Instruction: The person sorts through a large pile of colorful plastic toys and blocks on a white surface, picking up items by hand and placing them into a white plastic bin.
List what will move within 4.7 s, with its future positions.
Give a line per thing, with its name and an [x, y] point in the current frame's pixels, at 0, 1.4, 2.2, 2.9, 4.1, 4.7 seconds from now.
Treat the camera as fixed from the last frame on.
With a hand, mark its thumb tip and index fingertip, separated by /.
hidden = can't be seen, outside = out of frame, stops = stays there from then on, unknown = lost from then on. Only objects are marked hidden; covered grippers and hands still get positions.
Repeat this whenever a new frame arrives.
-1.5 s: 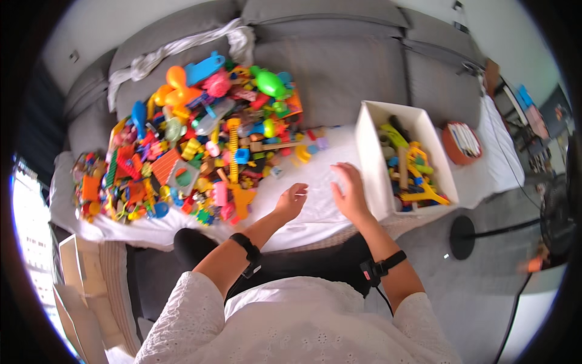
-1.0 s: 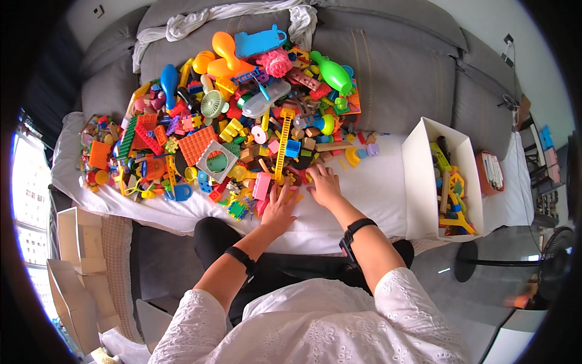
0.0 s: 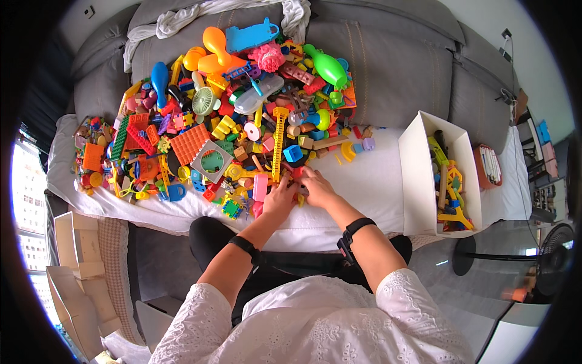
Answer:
flat orange-yellow plastic piece: [299, 197] [298, 194] [434, 186] [441, 185] stops
dark brown block: hidden hidden hidden hidden [318, 192] [332, 197]
left hand: [295, 201]/[296, 189] [293, 205]/[293, 190] [431, 176]/[428, 161] [286, 220]/[288, 196] [302, 208]/[304, 199] [313, 195]/[315, 194]
right hand: [306, 194]/[298, 181] [300, 217]/[300, 204] [441, 187]/[452, 176] [298, 202]/[293, 180] [322, 199]/[317, 189] [335, 191]/[329, 186]

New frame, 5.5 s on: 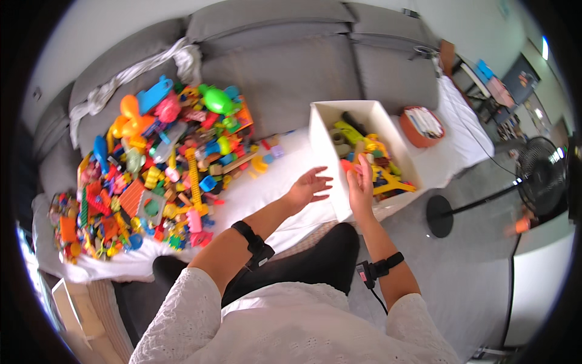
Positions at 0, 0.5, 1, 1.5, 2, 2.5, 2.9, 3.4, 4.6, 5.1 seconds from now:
green and blue interlocking cube: [177, 242] [202, 226] [228, 210] [225, 215] [223, 216] [239, 204] [354, 147] [364, 134] stops
pinkish-red plastic toy: [201, 238] [206, 233] [248, 205] [252, 208] [255, 205] [271, 196] [371, 156] [390, 152] stops
left hand: [326, 189]/[328, 175] [210, 242]/[190, 213] [241, 215]/[234, 195] [237, 224]/[228, 205] [235, 224]/[227, 207] [246, 206]/[241, 194] [355, 154]/[344, 145] [280, 212]/[279, 193] [231, 228]/[225, 218] [229, 234]/[226, 219]
right hand: [348, 174]/[357, 157] [210, 230]/[199, 219] [251, 212]/[247, 198] [262, 213]/[257, 195] [256, 209]/[251, 201] [266, 200]/[265, 194] [372, 151]/[378, 142] [298, 183]/[295, 176] [248, 224]/[241, 215] [239, 222]/[230, 208]

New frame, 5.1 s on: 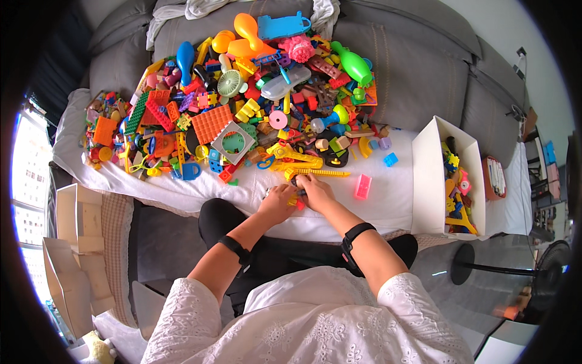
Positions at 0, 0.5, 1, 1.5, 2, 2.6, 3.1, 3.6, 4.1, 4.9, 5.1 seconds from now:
yellow toy ladder: [318, 173] [318, 173] [318, 173] [318, 173] [318, 173] [319, 175] [318, 157] [327, 175] stops
black toy wheel: hidden hidden hidden hidden [297, 181] [299, 180] [298, 177] [299, 186] [300, 185] [311, 192] [317, 191]
left hand: [293, 206]/[295, 189] [305, 181]/[303, 175] [444, 172]/[438, 156] [314, 192]/[317, 176] [290, 211]/[287, 191] [291, 206]/[288, 190] [290, 210]/[291, 199] [288, 208]/[289, 193] [286, 209]/[289, 195] [297, 201]/[292, 190] [296, 199]/[295, 188]
right hand: [304, 196]/[300, 178] [325, 189]/[330, 177] [453, 184]/[465, 178] [325, 201]/[330, 177] [299, 203]/[296, 198] [300, 185]/[298, 177] [305, 191]/[301, 186] [302, 196]/[292, 177] [304, 194]/[297, 183] [310, 197]/[306, 188] [312, 198]/[312, 185]

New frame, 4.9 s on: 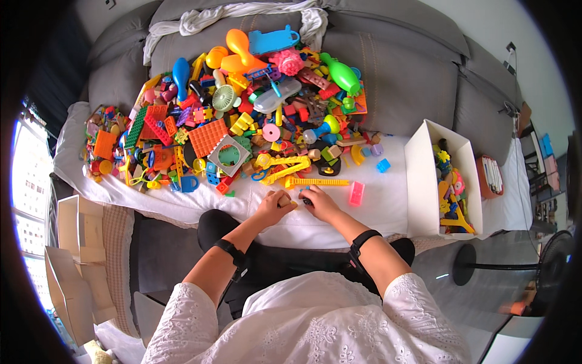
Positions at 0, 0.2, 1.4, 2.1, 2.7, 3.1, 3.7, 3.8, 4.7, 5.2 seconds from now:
black toy wheel: [307, 200] [313, 200] [299, 200] [312, 194] [446, 188] hidden hidden hidden hidden hidden
small wooden block: [284, 200] [289, 203] hidden [290, 200] [439, 176] hidden hidden hidden hidden hidden
left hand: [294, 209]/[289, 199] [293, 208]/[292, 197] [284, 197]/[285, 187] [291, 202]/[294, 195] [439, 192]/[432, 172] [373, 201]/[378, 187] [309, 197]/[311, 177] [313, 198]/[314, 178] [355, 175]/[359, 152] [353, 179]/[357, 166]
right hand: [307, 206]/[303, 197] [309, 207]/[308, 193] [293, 205]/[297, 194] [302, 200]/[307, 193] [454, 189]/[451, 184] [398, 190]/[407, 173] [324, 185]/[327, 173] [325, 183]/[328, 171] [367, 161]/[366, 151] [364, 161]/[366, 148]

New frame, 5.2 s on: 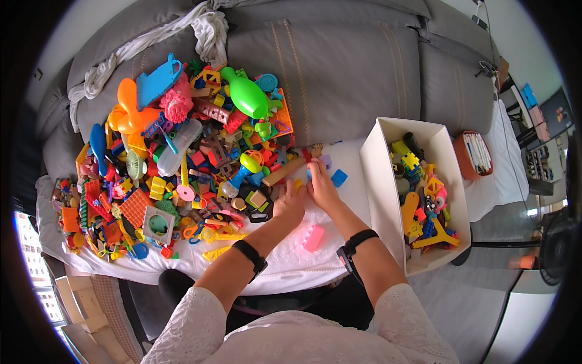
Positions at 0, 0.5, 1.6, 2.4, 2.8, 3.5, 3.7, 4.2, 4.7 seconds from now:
blue square block: [338, 178] [338, 178] [338, 178] [338, 178] [338, 178] [338, 178] [342, 165] [332, 166] [328, 177]
lilac block: [326, 161] [326, 161] [326, 161] [326, 161] [326, 161] [326, 161] [326, 161] [326, 163] [321, 181]
yellow curved piece: [296, 186] [295, 188] hidden [310, 189] [372, 195] hidden hidden hidden hidden
light blue round piece: [310, 174] [312, 176] [322, 183] [325, 200] [405, 213] hidden hidden hidden hidden
left hand: [301, 205]/[303, 189] [298, 203]/[303, 188] [307, 187]/[310, 169] [310, 196]/[308, 178] [379, 188]/[371, 178] [318, 192]/[315, 168] [321, 179]/[319, 153] [328, 172]/[325, 148] [317, 189]/[321, 165]
right hand: [310, 183]/[308, 168] [307, 180]/[310, 162] [312, 182]/[314, 173] [317, 194]/[319, 189] [408, 195]/[401, 189] [334, 175]/[348, 162] [332, 162]/[346, 149] [335, 159]/[336, 148] [328, 181]/[323, 168]

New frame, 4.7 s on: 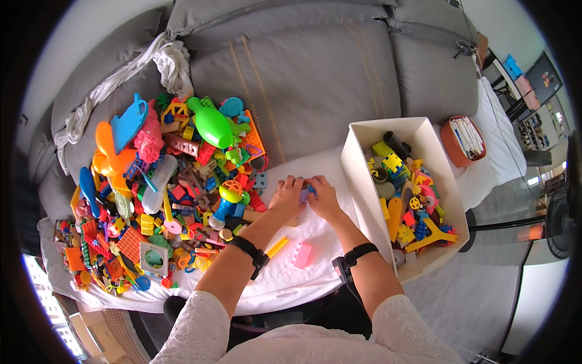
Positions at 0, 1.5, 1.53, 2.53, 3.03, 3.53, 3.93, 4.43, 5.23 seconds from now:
yellow toy ladder: [276, 248] [276, 248] [276, 248] [240, 253] [239, 217] [238, 216] [396, 200] [398, 225] [398, 225]
pink rectangular block: [302, 255] hidden hidden [271, 255] [257, 219] [290, 228] [436, 225] [438, 213] [438, 213]
blue square block: [311, 189] [428, 176] [428, 176] hidden hidden hidden hidden hidden hidden
lilac block: [304, 195] [424, 196] [424, 196] hidden hidden hidden hidden hidden hidden
wooden cube: hidden hidden hidden hidden hidden [273, 229] [437, 220] hidden hidden
left hand: [302, 203]/[302, 179] [373, 220]/[367, 197] [360, 228]/[356, 205] [234, 270]/[232, 260] [237, 234]/[230, 219] [249, 240]/[240, 231] [403, 212]/[400, 203] [333, 245]/[336, 227] [244, 253]/[238, 236]
right hand: [311, 194]/[305, 182] [407, 227]/[411, 212] [394, 234]/[399, 221] [262, 267]/[266, 239] [249, 228]/[251, 211] [274, 239]/[281, 224] [428, 230]/[448, 217] [341, 256]/[341, 241] [264, 249]/[257, 229]

